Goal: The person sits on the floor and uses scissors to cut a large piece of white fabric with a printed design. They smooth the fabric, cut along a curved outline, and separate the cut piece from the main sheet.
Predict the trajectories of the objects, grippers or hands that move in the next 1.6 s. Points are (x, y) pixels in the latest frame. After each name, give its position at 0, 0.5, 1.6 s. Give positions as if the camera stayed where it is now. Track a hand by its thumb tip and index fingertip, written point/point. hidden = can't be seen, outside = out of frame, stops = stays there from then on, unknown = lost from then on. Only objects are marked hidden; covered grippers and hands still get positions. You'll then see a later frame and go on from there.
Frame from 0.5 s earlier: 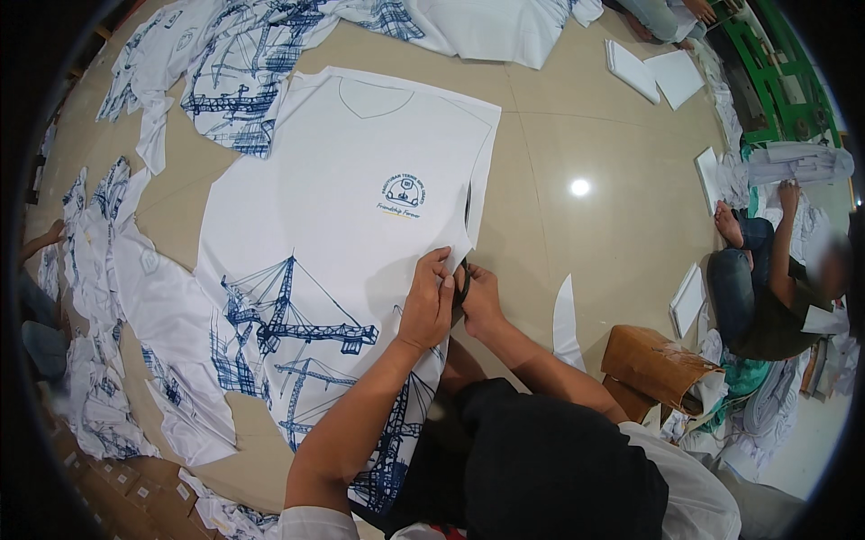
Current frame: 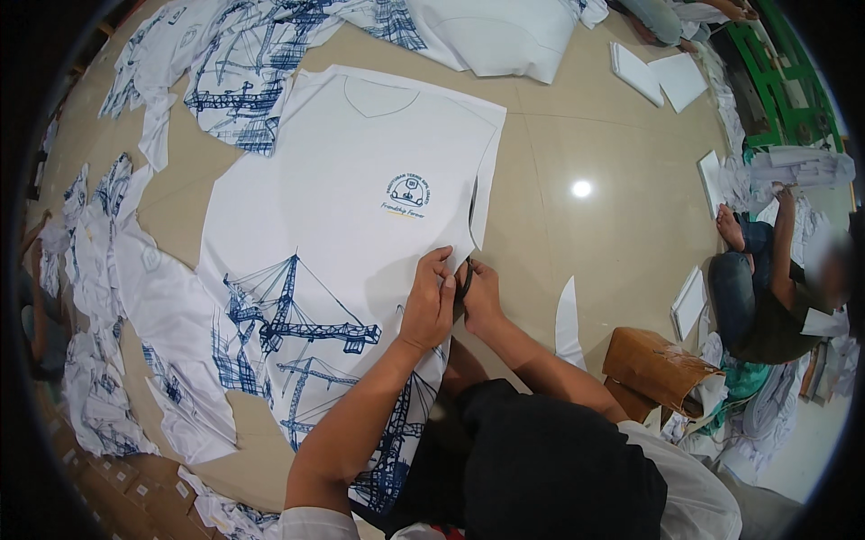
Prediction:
black scissors: (468, 262) (469, 242) (467, 224)
right hand: (456, 265)/(455, 273) (457, 258)/(461, 266) (460, 234)/(452, 245)

